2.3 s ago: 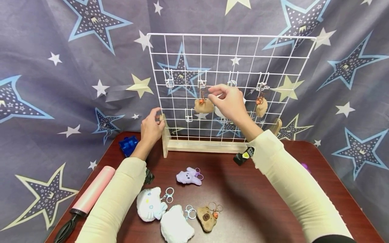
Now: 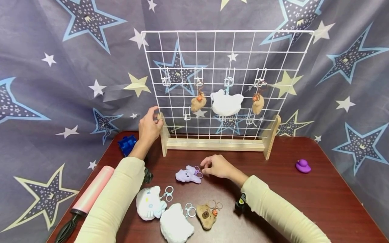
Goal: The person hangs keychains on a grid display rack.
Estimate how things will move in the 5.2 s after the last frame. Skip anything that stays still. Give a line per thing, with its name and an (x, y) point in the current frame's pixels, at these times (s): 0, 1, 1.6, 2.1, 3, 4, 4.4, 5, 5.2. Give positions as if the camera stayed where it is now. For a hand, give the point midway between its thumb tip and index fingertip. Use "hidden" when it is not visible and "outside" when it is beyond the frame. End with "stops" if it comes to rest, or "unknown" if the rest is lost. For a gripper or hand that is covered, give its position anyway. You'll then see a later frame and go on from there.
purple bunny plush keychain: (187, 175) (187, 175) (187, 175) (191, 175) (194, 165) (187, 145) (184, 137) (174, 115) (167, 112)
right hand: (198, 168) (196, 174) (196, 173) (194, 163) (192, 151) (183, 129) (178, 119) (168, 94) (164, 90)

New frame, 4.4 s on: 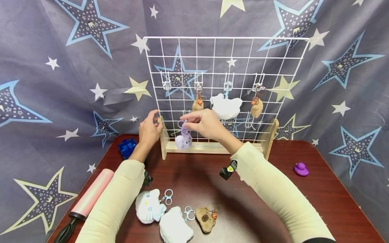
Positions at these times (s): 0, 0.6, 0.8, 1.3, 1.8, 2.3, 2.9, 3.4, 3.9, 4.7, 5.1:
purple bunny plush keychain: (184, 140) (175, 118) (167, 115) (167, 109) (167, 109) (167, 106) stops
left hand: (157, 117) (157, 116) (156, 118) (156, 117) (156, 116) (156, 117) (157, 117) (163, 131) (169, 175) (165, 190) (166, 191)
right hand: (179, 122) (169, 98) (165, 93) (162, 88) (162, 86) (166, 89) (190, 109) (227, 127) (256, 146) (266, 147) (265, 145)

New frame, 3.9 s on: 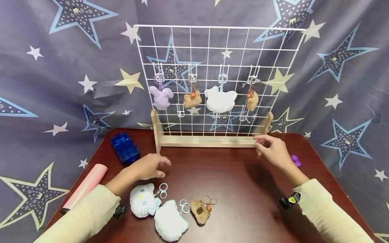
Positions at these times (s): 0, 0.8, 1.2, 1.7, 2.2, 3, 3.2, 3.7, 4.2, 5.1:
white Hello Kitty plush keychain: (144, 201) (144, 201) (145, 203) (145, 203) (146, 204) (148, 202) (151, 198) (159, 188) (173, 173) (184, 151)
left hand: (164, 170) (160, 185) (161, 186) (160, 187) (159, 187) (162, 181) (163, 177) (166, 168) (171, 156) (176, 136)
right hand: (251, 140) (260, 141) (259, 139) stops

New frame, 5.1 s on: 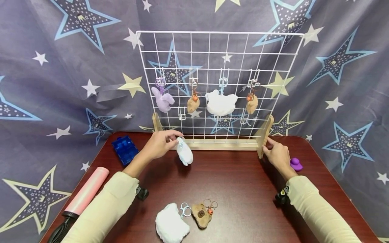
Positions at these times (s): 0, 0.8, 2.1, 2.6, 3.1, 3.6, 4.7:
white Hello Kitty plush keychain: (185, 153) (181, 139) (182, 134) stops
left hand: (177, 139) (176, 122) (172, 142) (182, 178) (184, 201) (183, 208) (179, 200)

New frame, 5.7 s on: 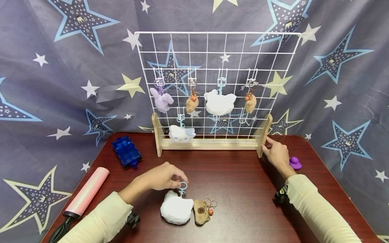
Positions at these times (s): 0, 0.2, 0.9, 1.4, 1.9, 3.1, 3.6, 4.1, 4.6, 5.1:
white Hello Kitty plush keychain: (177, 208) (178, 201) (193, 174) (201, 165) (209, 154) (218, 139) stops
left hand: (180, 183) (180, 178) (188, 160) (197, 149) (207, 137) (213, 121) (209, 123) (205, 133) (206, 149) (205, 178)

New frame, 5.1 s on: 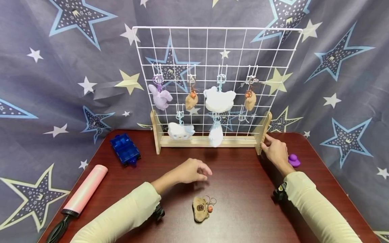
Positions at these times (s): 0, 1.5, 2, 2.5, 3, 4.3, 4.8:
brown capybara plush keychain: (201, 209) (202, 212) (201, 213) (202, 210) (205, 204) (230, 170) (240, 161)
left hand: (205, 176) (202, 197) (201, 197) (204, 192) (209, 185) (230, 156) (238, 146)

